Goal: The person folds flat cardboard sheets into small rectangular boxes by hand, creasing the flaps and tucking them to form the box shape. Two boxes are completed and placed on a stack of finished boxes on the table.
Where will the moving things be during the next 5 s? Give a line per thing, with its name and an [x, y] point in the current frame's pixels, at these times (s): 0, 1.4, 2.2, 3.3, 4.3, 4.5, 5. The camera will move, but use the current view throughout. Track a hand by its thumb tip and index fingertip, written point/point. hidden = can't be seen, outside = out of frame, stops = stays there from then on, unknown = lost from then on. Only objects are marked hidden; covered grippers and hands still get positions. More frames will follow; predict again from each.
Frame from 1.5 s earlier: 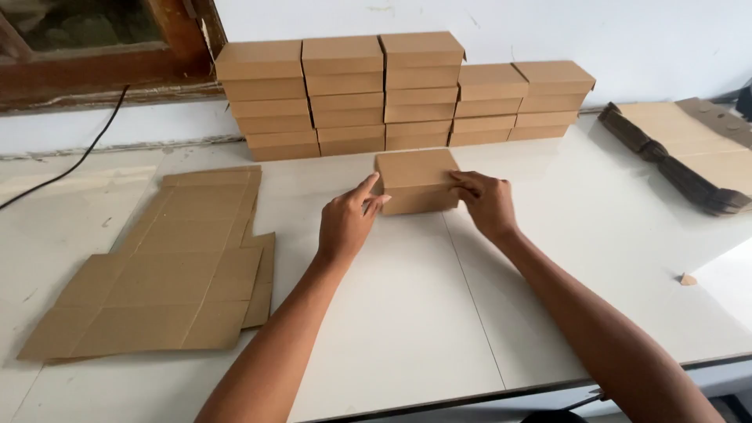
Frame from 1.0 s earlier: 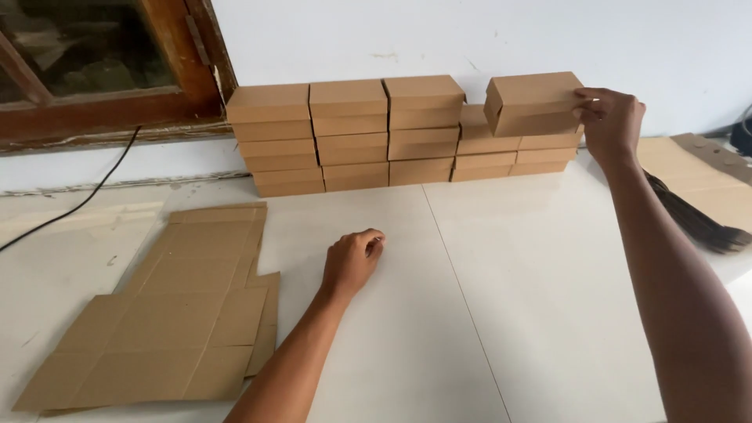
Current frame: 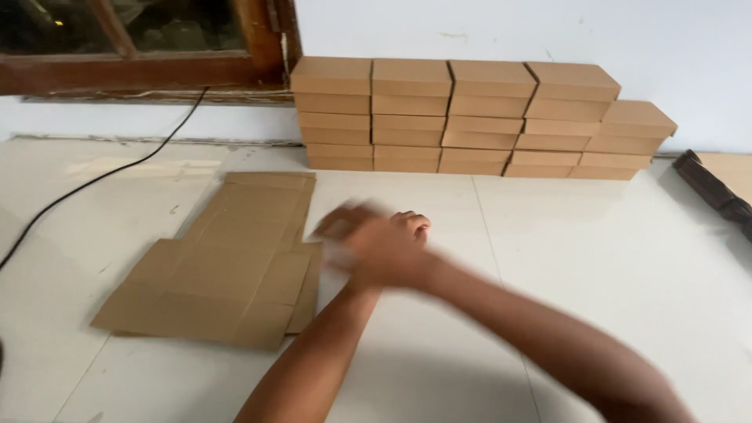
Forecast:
die-cut cardboard box blank: [221, 261] [501, 235] [493, 232] [497, 231] [498, 229] [497, 237] [490, 241]
left hand: [424, 232]/[427, 230] [493, 243]/[491, 222] [469, 249]/[464, 226] [488, 266]/[473, 237] [468, 256]/[464, 260] [476, 248]/[463, 245] [471, 232]/[444, 229]
right hand: [318, 253]/[313, 209] [537, 235]/[535, 240] [505, 267]/[509, 235] [508, 298]/[495, 242] [516, 272]/[501, 252] [532, 259]/[518, 247] [526, 246]/[519, 223]

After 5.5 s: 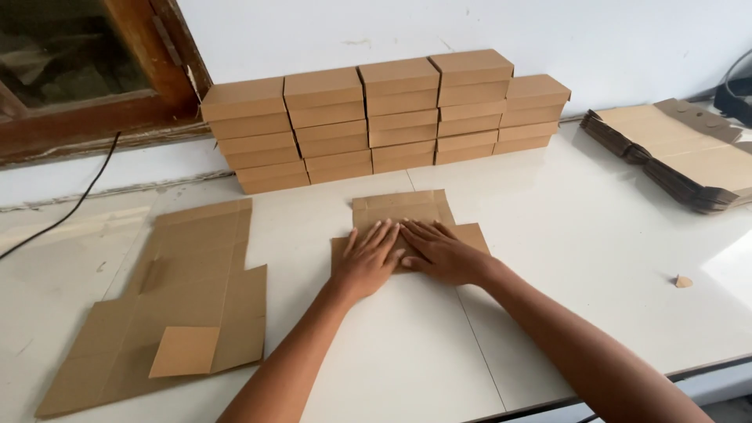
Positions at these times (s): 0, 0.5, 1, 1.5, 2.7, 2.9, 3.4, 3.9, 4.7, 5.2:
die-cut cardboard box blank: [405, 233] [403, 235] [400, 235] [401, 232] [412, 279] [407, 287] [419, 316] [427, 319] [429, 317] [419, 291]
left hand: [404, 250]/[399, 228] [414, 258]/[405, 232] [411, 266]/[396, 233] [383, 255]/[370, 225] [370, 237]/[364, 222] [357, 232]/[339, 233] [380, 270]/[364, 208] [392, 260]/[386, 233] [369, 237]/[362, 234] [372, 216]/[367, 205]
right hand: [400, 261]/[398, 230] [413, 270]/[412, 222] [425, 275]/[430, 220] [438, 268]/[435, 217] [459, 354]/[455, 343] [445, 355]/[438, 351] [419, 241]/[419, 204] [407, 248]/[402, 233] [426, 227]/[430, 225] [429, 207]/[428, 206]

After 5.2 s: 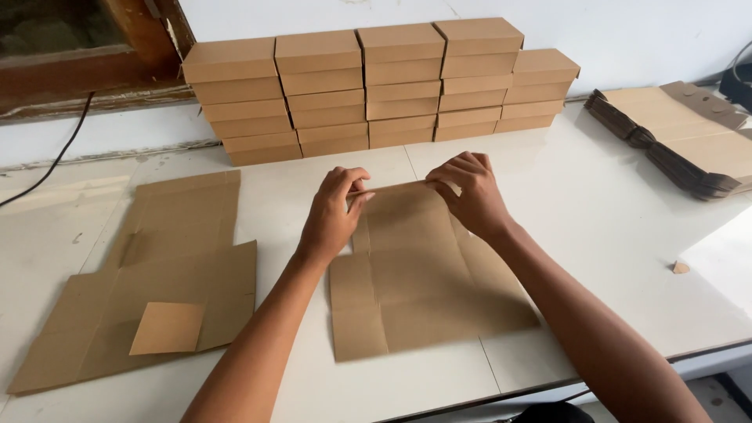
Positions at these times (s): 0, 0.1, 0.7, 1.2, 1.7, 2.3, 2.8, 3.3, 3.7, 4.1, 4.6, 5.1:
die-cut cardboard box blank: [417, 270] [417, 262] [408, 256] [406, 255] [407, 258] [402, 257] [407, 282] [403, 276] [406, 280] [413, 277] [386, 251] [389, 250]
left hand: [370, 193]/[365, 181] [369, 202]/[375, 190] [390, 223]/[389, 213] [368, 215]/[362, 194] [382, 224]/[376, 201] [388, 238]/[373, 205] [372, 203]/[361, 174] [336, 178]/[332, 145] [367, 212]/[370, 196] [370, 214]/[372, 195] [352, 208]/[351, 191] [358, 206]/[353, 190]
right hand: [430, 184]/[429, 183] [429, 193]/[429, 194] [422, 233]/[420, 230] [418, 216]/[422, 190] [409, 226]/[408, 195] [395, 241]/[390, 210] [420, 196]/[412, 180] [363, 288]/[352, 255] [360, 411]/[308, 364] [362, 404]/[345, 353] [391, 336]/[382, 342] [379, 360]/[383, 317]

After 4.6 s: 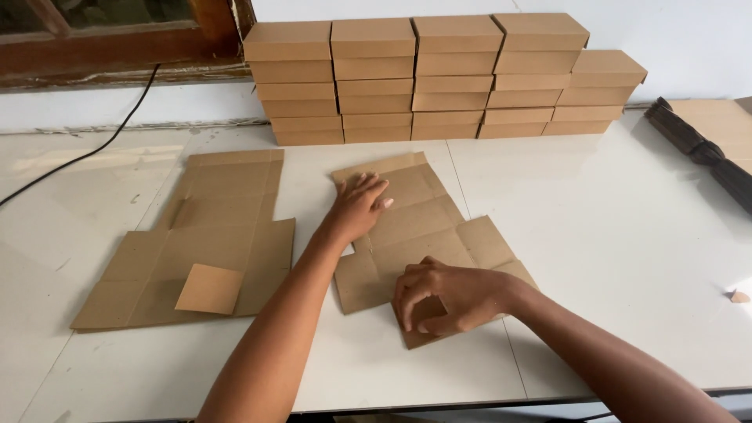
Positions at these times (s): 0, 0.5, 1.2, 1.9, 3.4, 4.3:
die-cut cardboard box blank: [421, 247] [423, 246] [423, 244] [452, 234] [446, 231] [447, 240]
left hand: [388, 200]/[389, 182] [395, 198]/[390, 181] [394, 199]/[389, 179] [396, 191]/[370, 188] [413, 223]/[414, 203] [398, 218]/[398, 189]
right hand: [422, 333]/[412, 339] [406, 355]/[413, 313] [390, 295]/[396, 276] [409, 263]/[426, 264] [430, 292]/[409, 255] [430, 316]/[407, 265]

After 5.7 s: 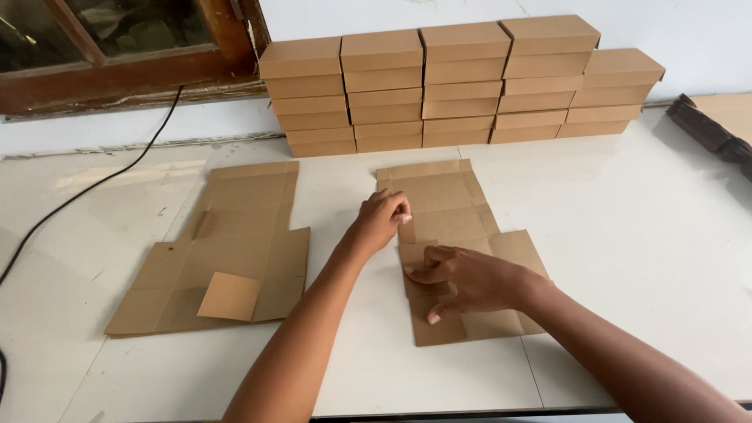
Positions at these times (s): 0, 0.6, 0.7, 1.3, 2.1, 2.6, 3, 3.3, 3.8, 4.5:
die-cut cardboard box blank: [452, 250] [452, 253] [455, 251] [458, 276] [457, 275] [464, 283] [462, 281] [460, 282] [462, 282] [469, 278]
left hand: [407, 219]/[404, 219] [418, 230]/[415, 205] [409, 211]/[411, 195] [405, 207]/[375, 182] [394, 204]/[377, 180] [420, 217]/[422, 198] [422, 220]/[419, 196] [408, 204]/[401, 187] [401, 207]/[398, 167] [407, 199]/[402, 183]
right hand: [428, 327]/[412, 279] [428, 325]/[414, 279] [430, 324]/[415, 280] [440, 357]/[412, 329] [436, 351]/[404, 324] [438, 353]/[405, 330] [437, 352]/[405, 331] [438, 351]/[410, 336] [438, 348]/[411, 334] [474, 198]/[487, 178]

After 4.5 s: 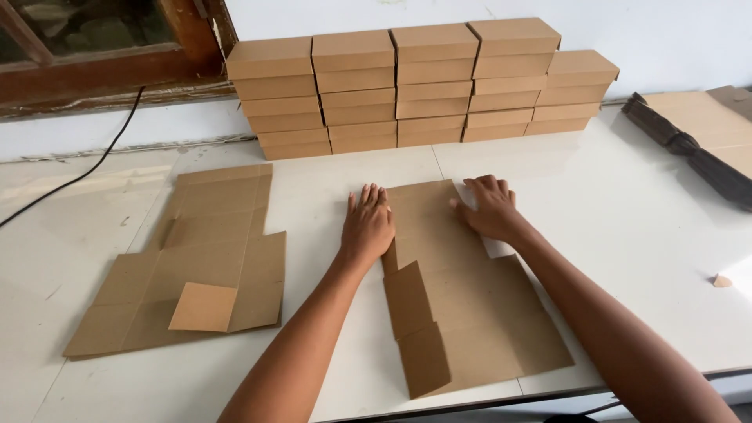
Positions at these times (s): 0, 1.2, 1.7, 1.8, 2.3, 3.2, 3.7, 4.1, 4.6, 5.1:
die-cut cardboard box blank: [452, 284] [462, 291] [461, 295] [460, 296] [460, 293] [460, 300] stops
left hand: [388, 208]/[382, 192] [413, 220]/[401, 195] [425, 222]/[421, 207] [424, 220]/[420, 205] [413, 220]/[423, 194] [415, 223]/[415, 203] [415, 225]/[421, 196] [425, 230]/[429, 206] [426, 230]/[423, 216] [421, 226]/[419, 217]
right hand: [455, 204]/[466, 184] [440, 211]/[444, 179] [436, 205]/[427, 189] [430, 208]/[428, 195] [445, 211]/[443, 195] [440, 183]/[453, 201] [443, 209]/[435, 203] [432, 216]/[426, 199] [440, 228]/[437, 223] [470, 264]/[462, 249]

